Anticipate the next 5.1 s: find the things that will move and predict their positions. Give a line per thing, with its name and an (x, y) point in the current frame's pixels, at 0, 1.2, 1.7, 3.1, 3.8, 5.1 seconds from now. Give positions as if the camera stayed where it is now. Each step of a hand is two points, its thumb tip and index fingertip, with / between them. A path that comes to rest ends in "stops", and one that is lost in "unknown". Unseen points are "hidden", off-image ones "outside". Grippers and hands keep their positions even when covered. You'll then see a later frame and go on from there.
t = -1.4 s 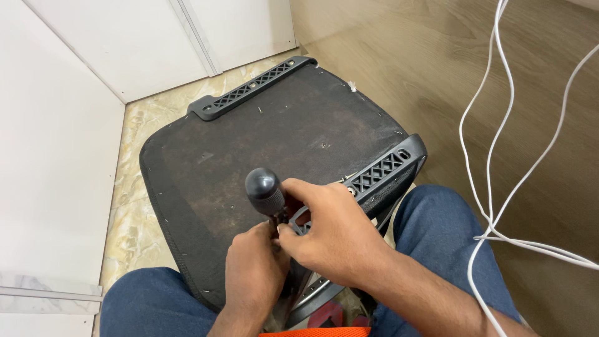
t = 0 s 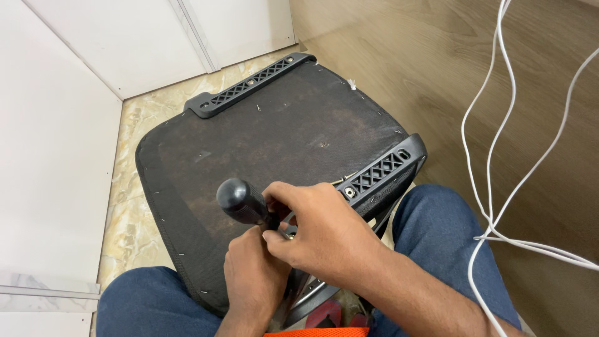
black-handled screwdriver: (249, 208) (263, 199) (266, 198) (264, 195) (265, 188) (264, 189)
right hand: (264, 234)/(264, 210) (258, 231)/(272, 220) (260, 226)/(264, 213) (276, 231)/(277, 211) (272, 223)/(275, 202) (267, 226)/(272, 193)

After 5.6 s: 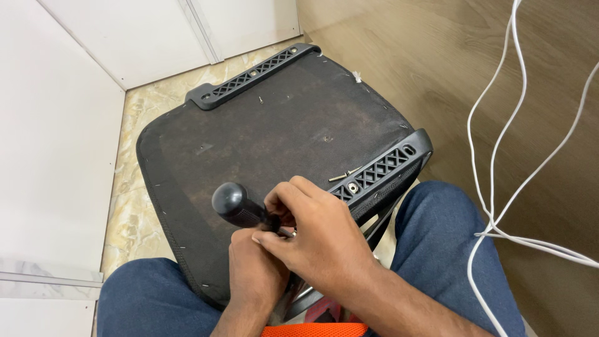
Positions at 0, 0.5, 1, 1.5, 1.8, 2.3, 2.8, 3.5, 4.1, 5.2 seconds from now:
black-handled screwdriver: (247, 212) (267, 205) (292, 185) (278, 193) (270, 195) (288, 179) (283, 187) (283, 195) (286, 190) (268, 183)
left hand: (287, 238)/(287, 245) (287, 237)/(288, 241) (287, 236)/(286, 238) (294, 240)/(286, 234) (284, 235)/(288, 225) (290, 241)/(289, 228) (293, 236)/(286, 234) (294, 234)/(285, 235) (292, 236)/(283, 242) (291, 236)/(285, 231)
right hand: (259, 237)/(274, 211) (262, 231)/(293, 211) (269, 217)/(283, 194) (282, 229)/(278, 218) (268, 229)/(279, 213) (275, 218)/(301, 196) (268, 223)/(297, 209) (268, 227)/(288, 209) (271, 222)/(293, 210) (270, 213)/(272, 183)

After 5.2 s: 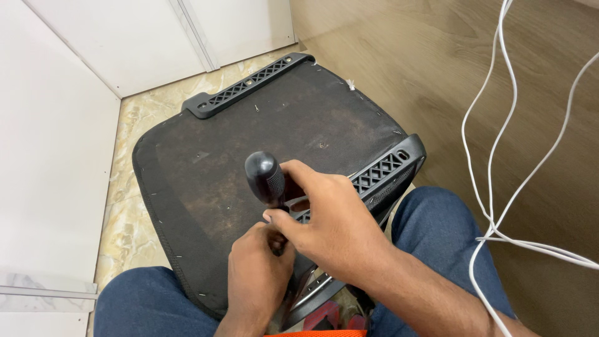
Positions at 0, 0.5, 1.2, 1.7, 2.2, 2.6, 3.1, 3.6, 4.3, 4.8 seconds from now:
black-handled screwdriver: (269, 187) (276, 187) (297, 180) (298, 184) (298, 177) (326, 165) (337, 176) (335, 183) (307, 194) (267, 226)
left hand: (291, 240)/(285, 235) (290, 241)/(280, 239) (292, 239)/(287, 219) (290, 239)/(289, 221) (289, 244)/(284, 223) (284, 248)/(276, 228) (284, 238)/(282, 228) (281, 238)/(282, 235) (288, 243)/(284, 234) (283, 241)/(279, 240)
right hand: (271, 216)/(273, 187) (281, 219)/(282, 205) (300, 207)/(301, 104) (301, 211)/(293, 113) (294, 199)/(288, 133) (320, 183)/(328, 117) (333, 196)/(347, 134) (323, 198)/(341, 149) (290, 219)/(310, 174) (262, 246)/(271, 206)

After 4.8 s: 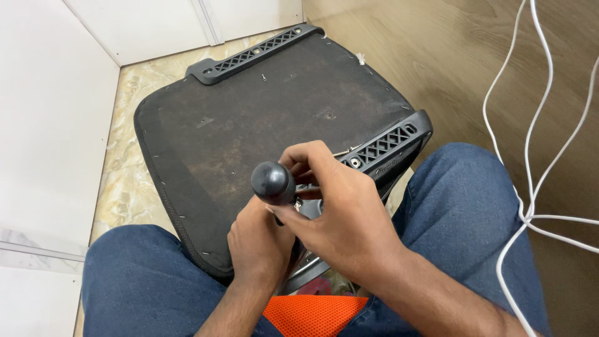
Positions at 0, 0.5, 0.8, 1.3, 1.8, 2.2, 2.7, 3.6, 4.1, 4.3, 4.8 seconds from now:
black-handled screwdriver: (275, 189) (272, 186) (272, 187) (277, 177) (319, 175) (314, 160) (299, 150) (290, 157) (280, 159) (287, 158) (289, 155)
left hand: (288, 209)/(283, 208) (290, 211)/(281, 207) (292, 209)/(281, 207) (289, 209)/(284, 210) (300, 209)/(295, 208) (300, 213)/(294, 210) (305, 214)/(292, 203) (300, 207)/(290, 210) (301, 203)/(290, 211) (301, 205)/(290, 211) (301, 211)/(291, 200)
right hand: (273, 204)/(284, 163) (270, 202)/(282, 162) (271, 204)/(272, 167) (282, 196)/(276, 165) (265, 172)/(284, 140) (303, 156)/(306, 132) (270, 161)/(301, 130) (285, 165)/(277, 137) (271, 172)/(268, 132) (294, 163)/(269, 129) (276, 171)/(265, 124)

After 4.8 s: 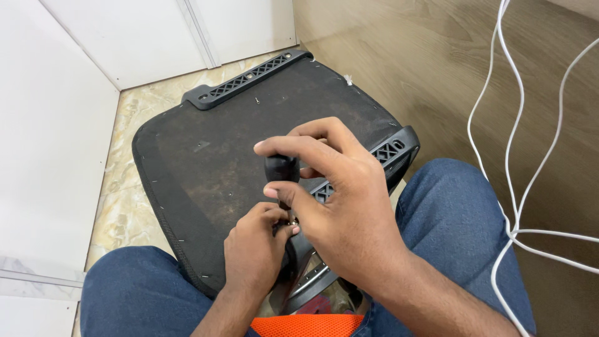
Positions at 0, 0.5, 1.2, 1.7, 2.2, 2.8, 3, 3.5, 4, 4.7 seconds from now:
right hand: (270, 191)/(259, 149) (262, 193)/(261, 145) (261, 196)/(257, 144) (282, 180)/(256, 139) (275, 182)/(248, 131) (261, 190)/(246, 150) (283, 176)/(253, 128) (281, 177)/(256, 139) (268, 186)/(264, 142) (281, 178)/(264, 136)

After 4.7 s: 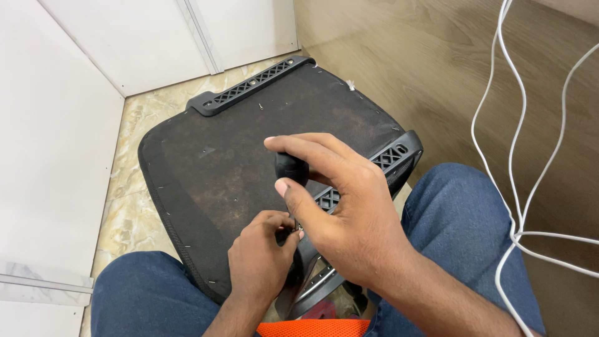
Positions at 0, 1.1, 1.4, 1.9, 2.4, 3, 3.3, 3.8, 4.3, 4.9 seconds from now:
black-handled screwdriver: (292, 173) (291, 173) (291, 173) (289, 174) (279, 177) (274, 180) (272, 177) (275, 176) (285, 173) (282, 173)
right hand: (288, 187)/(272, 145) (296, 179)/(275, 128) (286, 190)/(274, 146) (296, 184)/(271, 140) (268, 192)/(254, 144) (278, 185)/(249, 153) (271, 190)/(245, 150) (282, 189)/(254, 142) (266, 189)/(266, 148) (279, 183)/(262, 145)

